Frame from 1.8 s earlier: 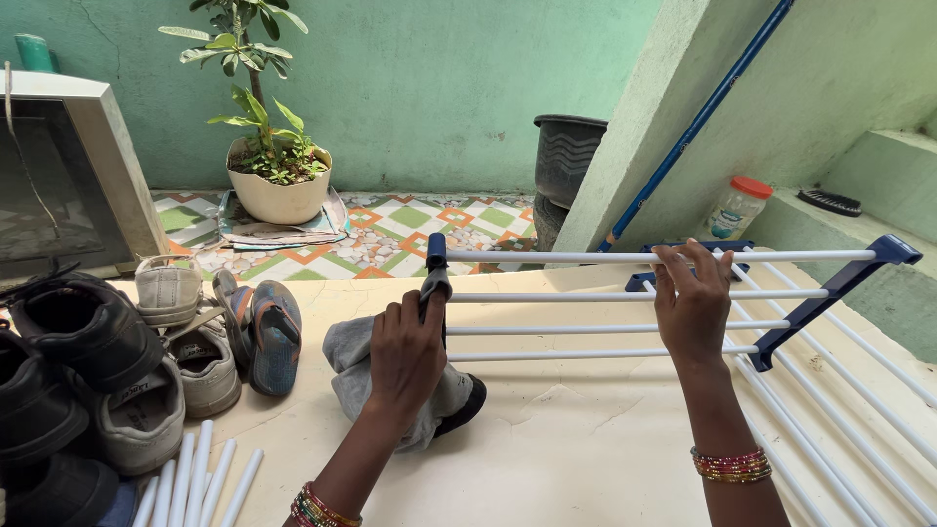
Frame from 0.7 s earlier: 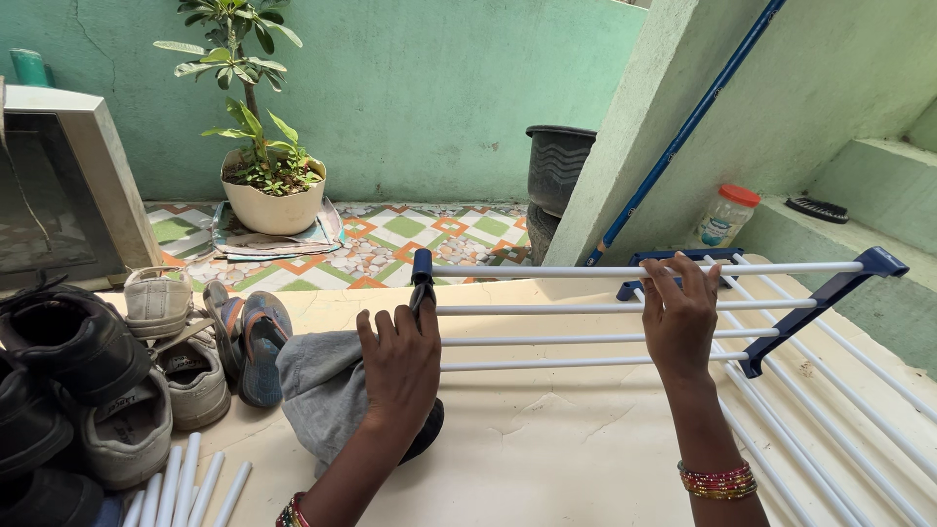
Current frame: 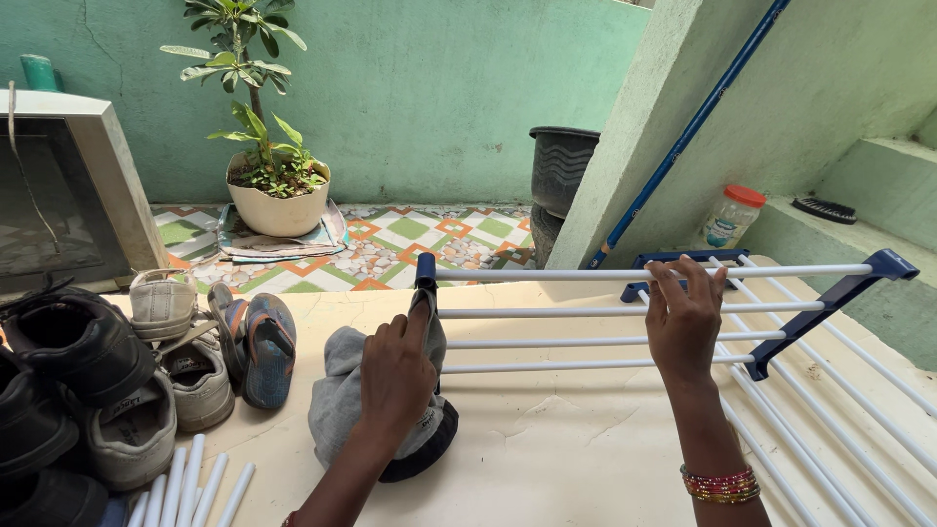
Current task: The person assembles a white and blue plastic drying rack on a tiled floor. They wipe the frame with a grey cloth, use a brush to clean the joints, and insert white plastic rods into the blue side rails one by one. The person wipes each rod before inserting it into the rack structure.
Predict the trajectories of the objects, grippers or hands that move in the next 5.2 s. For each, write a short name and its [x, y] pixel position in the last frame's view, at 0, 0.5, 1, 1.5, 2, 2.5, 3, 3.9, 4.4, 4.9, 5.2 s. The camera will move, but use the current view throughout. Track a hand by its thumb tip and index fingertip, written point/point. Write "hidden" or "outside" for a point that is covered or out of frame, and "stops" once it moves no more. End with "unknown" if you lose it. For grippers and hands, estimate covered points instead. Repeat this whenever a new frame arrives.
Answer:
grey cloth with dark band: [375, 407] [439, 401] [468, 397] [433, 411] [429, 422] [431, 414] stops
left hand: [412, 351]/[421, 304] [438, 380]/[431, 324] [442, 363]/[427, 307] [416, 347]/[421, 301] [423, 390]/[437, 348] [423, 366]/[424, 325] [415, 363]/[422, 333] [415, 368]/[426, 326] [426, 370]/[421, 320] [438, 388]/[424, 331] [414, 390]/[420, 337]

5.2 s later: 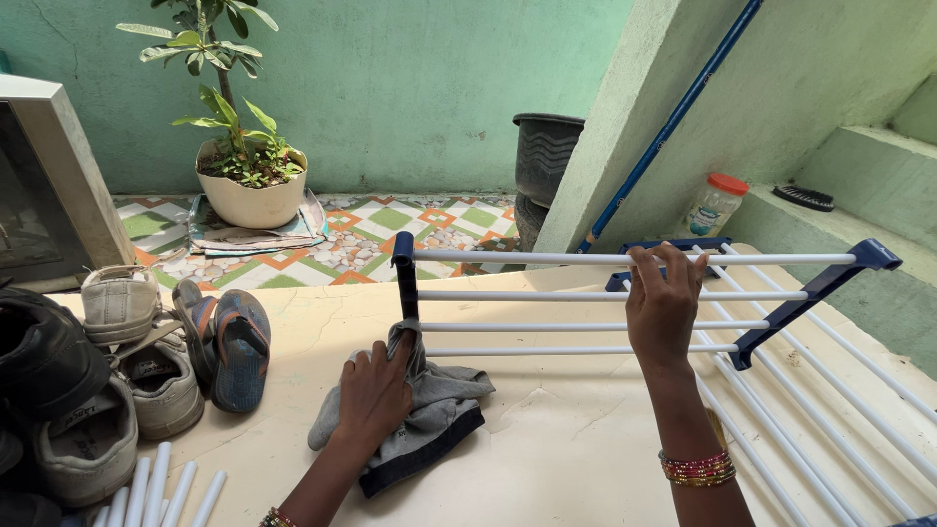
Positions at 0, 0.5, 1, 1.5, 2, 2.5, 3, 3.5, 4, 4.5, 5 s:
grey cloth with dark band: [413, 413] [417, 416] [412, 421] [411, 421] [411, 422] [413, 424] [398, 436] [406, 422] [411, 421] [410, 422] [406, 429]
left hand: [396, 388]/[402, 333] [414, 376]/[403, 320] [410, 386]/[398, 330] [410, 400]/[406, 354] [411, 391]/[404, 342] [415, 394]/[406, 335] [391, 400]/[383, 370] [411, 398]/[413, 360] [415, 391]/[414, 345] [414, 370]/[412, 341] [417, 383]/[418, 376]

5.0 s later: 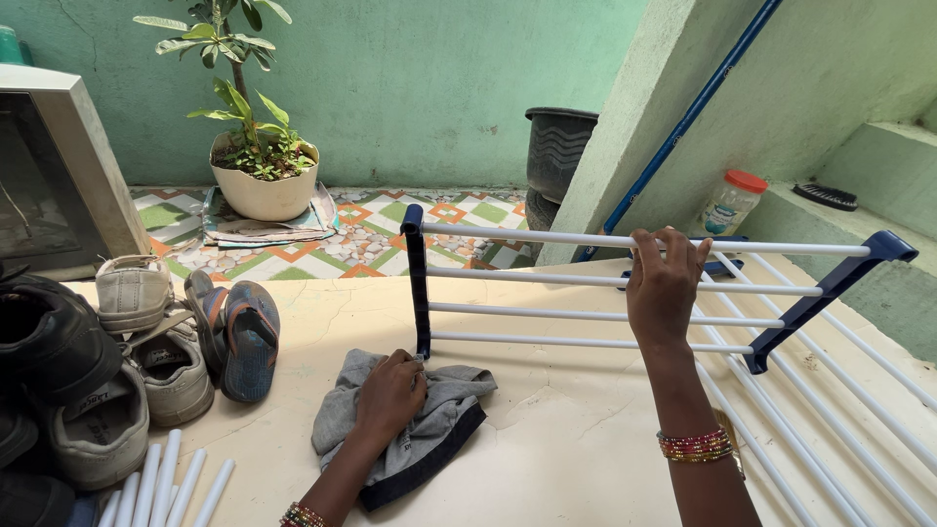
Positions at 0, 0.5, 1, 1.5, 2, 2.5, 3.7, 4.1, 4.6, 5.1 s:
white and blue rack shelf: [612, 296] [611, 297] [611, 298] [613, 296] [631, 322] [598, 354] [456, 352] [452, 352] [464, 347] [487, 354]
grey cloth with dark band: [407, 422] [409, 414] [406, 417] [335, 465] [327, 479] [327, 479] [327, 479] [327, 479] [327, 479] [308, 490]
stack of white and blue rack shelves: [823, 385] [823, 385] [823, 385] [823, 385] [823, 385] [823, 385] [823, 385] [790, 375] [770, 354] [770, 354]
left hand: [420, 376]/[421, 369] [424, 367]/[423, 352] [419, 380]/[418, 355] [369, 421]/[345, 419] [371, 299]/[377, 284] [373, 408]/[394, 407] [222, 453]/[245, 449] [226, 459]/[249, 450] [276, 448]/[295, 441] [297, 425]/[288, 391]
right hand: [635, 250]/[634, 234] [635, 250]/[633, 234] [633, 251]/[633, 235] [628, 250]/[635, 236] [673, 313]/[665, 284] [664, 417]/[643, 384] [557, 424]/[555, 408] [691, 389]/[683, 355] [554, 436]/[545, 352] [543, 422]/[518, 362]

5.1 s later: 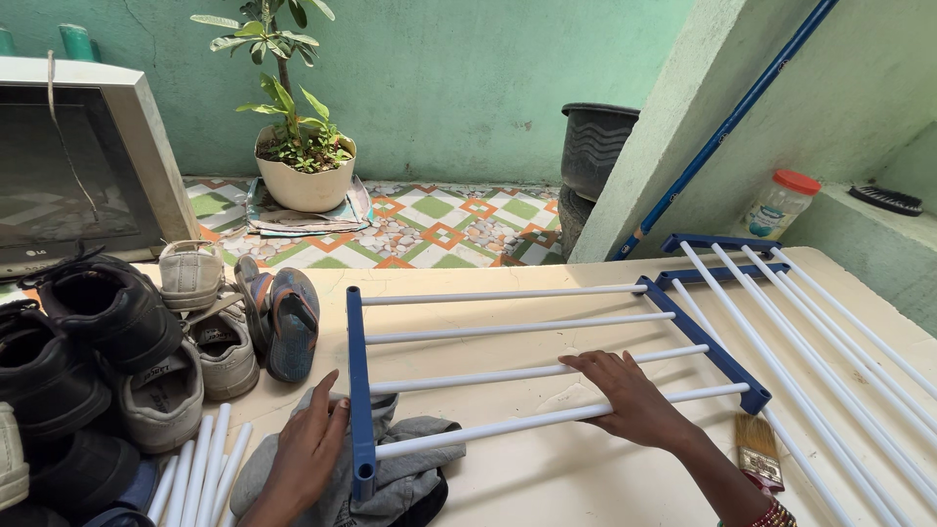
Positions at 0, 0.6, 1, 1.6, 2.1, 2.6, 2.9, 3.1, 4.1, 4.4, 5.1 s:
white and blue rack shelf: [527, 351] [542, 356] [540, 358] [543, 358] [540, 360] [542, 359] [536, 353] [537, 355] [514, 367] stops
grey cloth with dark band: [351, 468] [285, 502] [255, 492] stops
paintbrush with red handle: [760, 463] [760, 463] [760, 463] [760, 463] [789, 503] [447, 469] [367, 391] [394, 246] [763, 343] [684, 293] [652, 290]
left hand: [343, 405]/[335, 373] [320, 525]/[320, 522] [390, 481]/[389, 481] [367, 451]/[339, 406] [374, 459]/[340, 411] [378, 464]/[337, 410] [374, 463]/[322, 413] [373, 460]/[323, 411] [344, 453]/[318, 416] stops
right hand: [581, 423]/[558, 361] [570, 434]/[556, 368] [566, 431]/[563, 370] [727, 393]/[720, 369] [785, 513]/[803, 492] [641, 417]/[625, 369] [417, 374]/[391, 362] [417, 270]/[409, 260] [783, 364]/[778, 365] [703, 288]/[698, 288] [660, 294]/[673, 301]

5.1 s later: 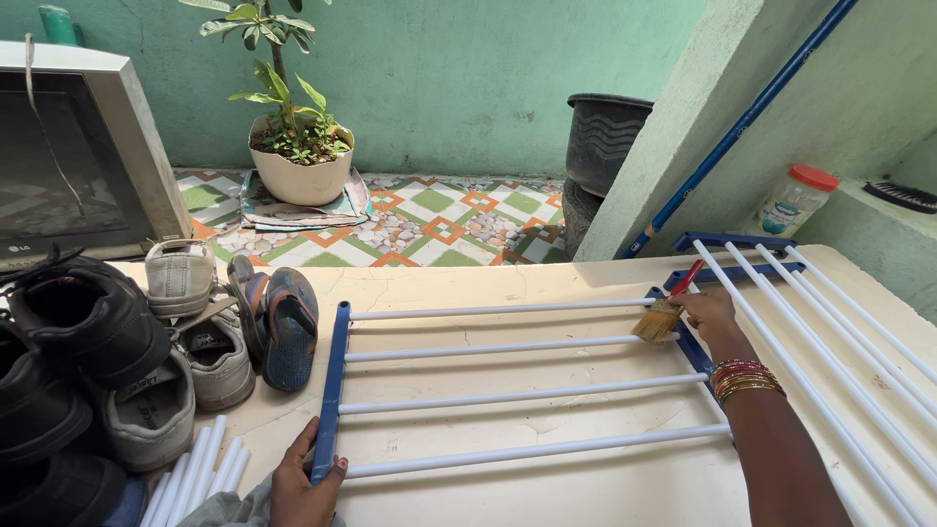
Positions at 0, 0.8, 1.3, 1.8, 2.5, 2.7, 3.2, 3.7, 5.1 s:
paintbrush with red handle: [669, 305] [663, 251] [731, 306] [765, 333] [796, 352] [731, 338] [677, 318] [660, 287] [726, 376]
left hand: [340, 461]/[312, 424] [363, 465]/[312, 423] [374, 466]/[315, 413] [370, 473]/[316, 419] [370, 469]/[317, 417] [370, 471]/[320, 417] [370, 471]/[321, 416] [369, 471]/[320, 416] [376, 473]/[331, 426]
right hand: [667, 296]/[680, 303] [658, 251]/[665, 252] [732, 294]/[742, 294] [763, 332]/[771, 327] [776, 355]/[789, 347] [720, 344]/[728, 333] [673, 327]/[683, 326] [650, 296]/[660, 291] [715, 379]/[722, 366]

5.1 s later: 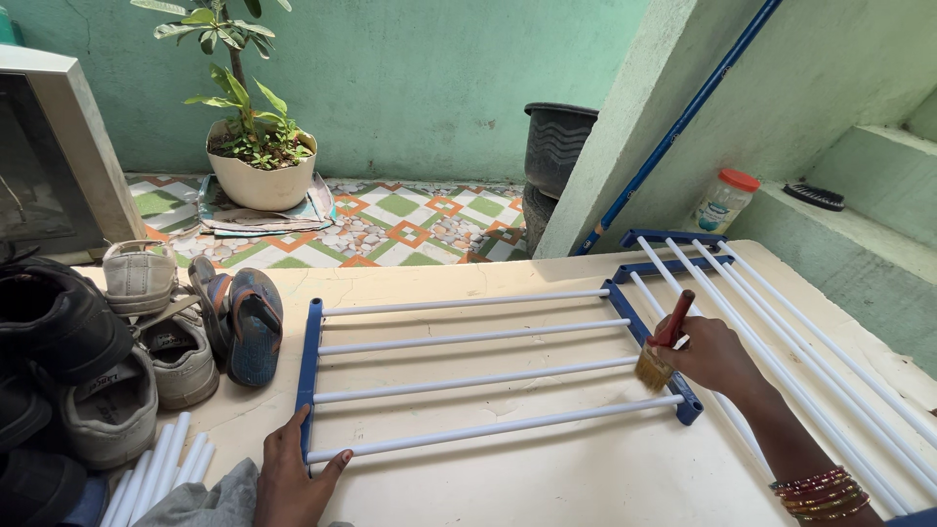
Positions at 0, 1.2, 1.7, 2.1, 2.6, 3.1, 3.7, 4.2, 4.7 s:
white and blue rack shelf: [480, 357] [476, 348] [478, 356] [481, 354] [481, 348] [482, 349] [487, 329] [496, 323] [505, 334]
paintbrush with red handle: [663, 344] [751, 369] [743, 363] [562, 397] [580, 465] [599, 495] stops
left hand: [347, 453]/[302, 412] [341, 452]/[297, 407] [336, 492]/[298, 405] [339, 497]/[290, 424] [325, 478]/[281, 419] [319, 480]/[278, 420] [308, 449]/[282, 412] [297, 445]/[272, 401] [287, 443]/[265, 402]
right hand: [655, 349]/[661, 338] [750, 364]/[759, 360] [729, 367]/[739, 359] [547, 408]/[558, 406] [589, 451]/[592, 446] [675, 419]/[683, 414] [695, 358]/[684, 353] [718, 390]/[711, 367] [718, 411]/[716, 382]

